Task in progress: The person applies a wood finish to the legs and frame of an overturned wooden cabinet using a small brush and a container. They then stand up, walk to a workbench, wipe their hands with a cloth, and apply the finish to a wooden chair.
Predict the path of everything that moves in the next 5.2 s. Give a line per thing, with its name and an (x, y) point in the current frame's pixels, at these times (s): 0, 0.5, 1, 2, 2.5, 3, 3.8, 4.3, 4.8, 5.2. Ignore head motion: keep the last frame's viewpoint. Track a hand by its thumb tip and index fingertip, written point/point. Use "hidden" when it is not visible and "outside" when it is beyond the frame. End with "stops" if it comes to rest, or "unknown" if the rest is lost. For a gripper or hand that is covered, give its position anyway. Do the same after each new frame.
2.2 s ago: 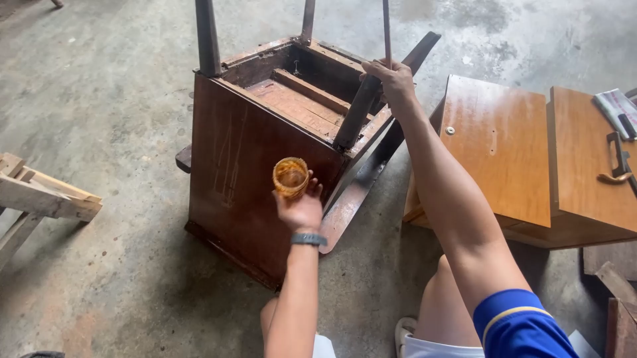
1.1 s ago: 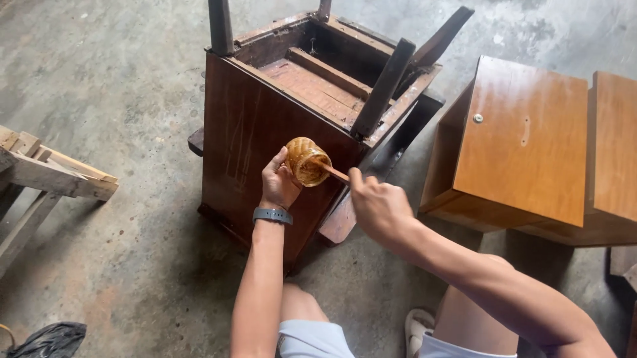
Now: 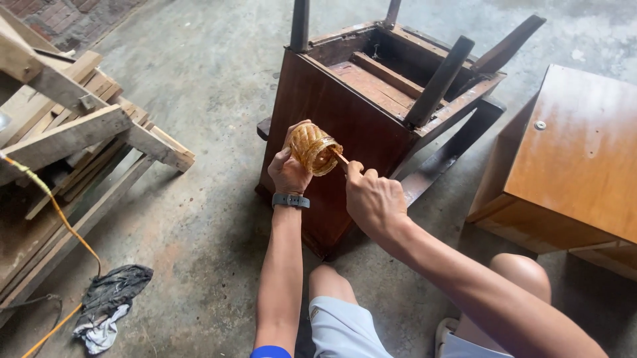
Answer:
small glass jar of amber paste: (315, 149) (306, 156) (303, 154) (285, 141) (293, 127) (333, 67) (371, 60) (375, 63) stops
thin wooden applicator stick: (353, 169) (328, 196) (331, 211) (319, 162) (310, 149) (393, 158) (377, 138) (371, 131) (382, 122) (380, 128)
left hand: (286, 144)/(301, 119) (285, 152)/(300, 127) (279, 154)/(301, 139) (262, 137)/(281, 119) (274, 121)/(283, 112) (307, 62)/(321, 52) (351, 50)/(358, 46) (357, 52)/(362, 47) stops
right hand: (354, 179)/(362, 171) (334, 200)/(335, 211) (332, 204)/(321, 212) (322, 164)/(325, 169) (314, 150)/(310, 157) (392, 167)/(390, 151) (370, 138)/(384, 137) (365, 131)/(371, 134) (371, 133)/(388, 126) (376, 142)/(389, 130)

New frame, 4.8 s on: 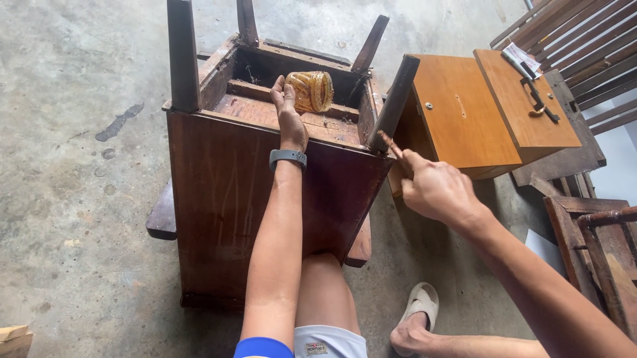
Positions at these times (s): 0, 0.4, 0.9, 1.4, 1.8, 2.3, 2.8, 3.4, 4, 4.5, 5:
small glass jar of amber paste: (309, 92) (309, 92) (310, 92) (313, 93) (312, 95) (311, 94) (311, 93) (326, 139) (329, 159) (327, 160) (341, 163)
thin wooden applicator stick: (403, 161) (396, 167) (386, 170) (389, 170) (393, 170) (392, 173) (426, 164) (365, 182) (370, 186) (390, 188) (387, 195)
left hand: (284, 85)/(280, 77) (285, 85)/(281, 77) (286, 84)/(282, 75) (289, 83)/(284, 74) (290, 83)/(284, 75) (288, 82)/(282, 74) (290, 79)/(297, 75) (307, 124)/(324, 117) (314, 141)/(332, 135) (308, 143)/(319, 136) (323, 141)/(328, 133)
right hand: (406, 179)/(403, 162) (410, 185)/(400, 164) (393, 181)/(388, 173) (395, 177)/(398, 184) (401, 173)/(383, 170) (400, 183)/(389, 182) (438, 191)/(433, 162) (376, 193)/(368, 176) (377, 201)/(370, 185) (396, 204)/(390, 188) (397, 210)/(387, 197)

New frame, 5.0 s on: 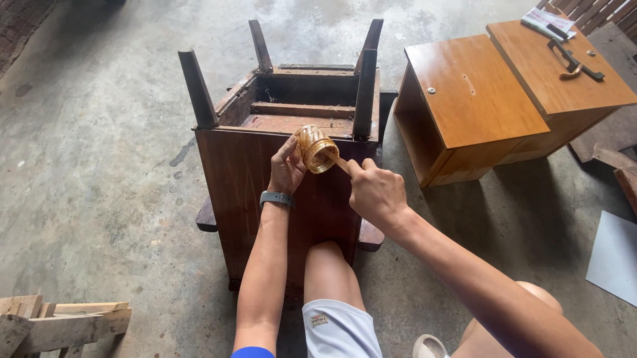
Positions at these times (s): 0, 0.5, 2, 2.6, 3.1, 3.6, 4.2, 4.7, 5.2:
small glass jar of amber paste: (317, 149) (308, 145) (296, 125) stops
thin wooden applicator stick: (350, 169) (356, 172) hidden (358, 146) (360, 137) (355, 138) (364, 142) (361, 147) (403, 138)
left hand: (297, 133)/(304, 126) (285, 134)/(292, 125) (273, 122)/(275, 119) (272, 124)/(273, 120) (273, 125)/(273, 121) (274, 126)/(272, 122) (276, 126)/(273, 121) (273, 126)/(270, 122) (270, 130)/(272, 122)
right hand: (359, 180)/(353, 171) (369, 187)/(364, 170) (334, 129)/(338, 138) (347, 132)/(353, 151) (360, 133)/(365, 142) (351, 138)/(364, 149) (365, 140)/(368, 149) (369, 152)/(370, 155) (422, 149)/(413, 136)

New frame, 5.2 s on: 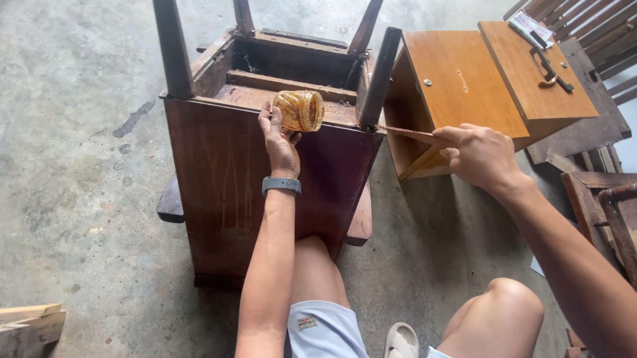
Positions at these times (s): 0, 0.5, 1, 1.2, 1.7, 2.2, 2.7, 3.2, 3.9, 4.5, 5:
small glass jar of amber paste: (299, 110) (298, 112) (298, 116) (296, 115) (326, 143) (331, 150) (322, 155) (318, 157) (300, 179) stops
thin wooden applicator stick: (423, 136) (420, 139) (415, 133) (431, 127) (386, 154) (376, 176) (375, 183) (357, 214) (417, 151) (382, 143) (379, 147)
left hand: (272, 110)/(269, 100) (275, 107)/(269, 100) (276, 110)/(269, 103) (272, 109)/(268, 104) (305, 130)/(313, 124) (310, 138)/(339, 131) (300, 151)/(332, 138) (299, 158)/(312, 134) (277, 180)/(283, 168) stops
right hand: (444, 151)/(433, 135) (434, 148)/(427, 132) (429, 141)/(421, 126) (447, 140)/(442, 122) (400, 169)/(390, 145) (387, 194)/(383, 167) (388, 206)/(383, 176) (363, 226)/(346, 219) (432, 163)/(425, 150) (391, 153)/(389, 155) (385, 158)/(383, 157)

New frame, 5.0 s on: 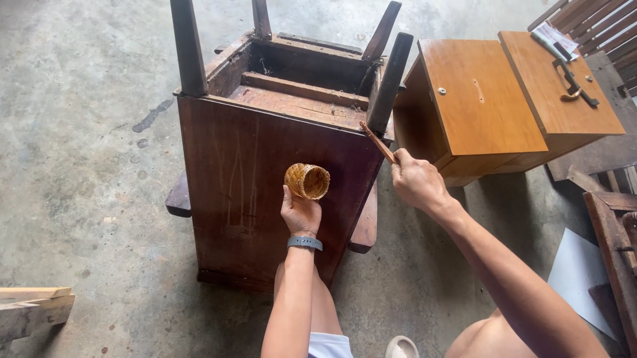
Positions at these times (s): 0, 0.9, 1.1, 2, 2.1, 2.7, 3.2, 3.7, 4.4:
thin wooden applicator stick: (388, 153) (403, 142) (392, 145) (389, 145) (392, 148) (403, 134) hidden hidden hidden
right hand: (393, 165)/(392, 164) (423, 165)/(413, 147) (409, 172)/(400, 148) (403, 169)/(395, 144) (409, 171)/(399, 146) (415, 142)/(412, 144) (372, 136)/(376, 146) (378, 147)/(388, 159) (381, 156)/(385, 162)

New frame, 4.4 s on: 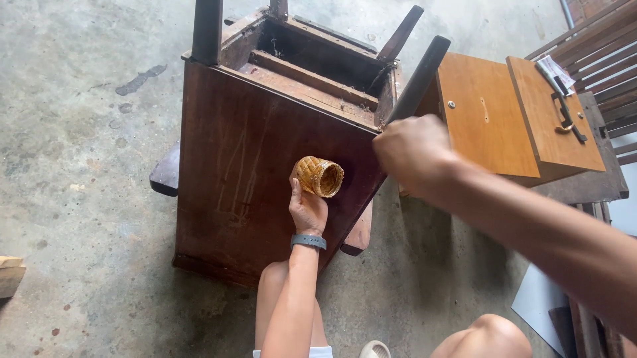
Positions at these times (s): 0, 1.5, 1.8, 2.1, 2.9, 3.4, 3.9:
thin wooden applicator stick: hidden (460, 32) (459, 31) (458, 33) (448, 26) (441, 26) (514, 95)
right hand: (400, 156)/(403, 164) (433, 36)/(429, 37) (430, 37)/(427, 38) (427, 40)/(427, 39) (434, 40)/(426, 36) (434, 41)/(428, 29) (488, 117)/(468, 127)

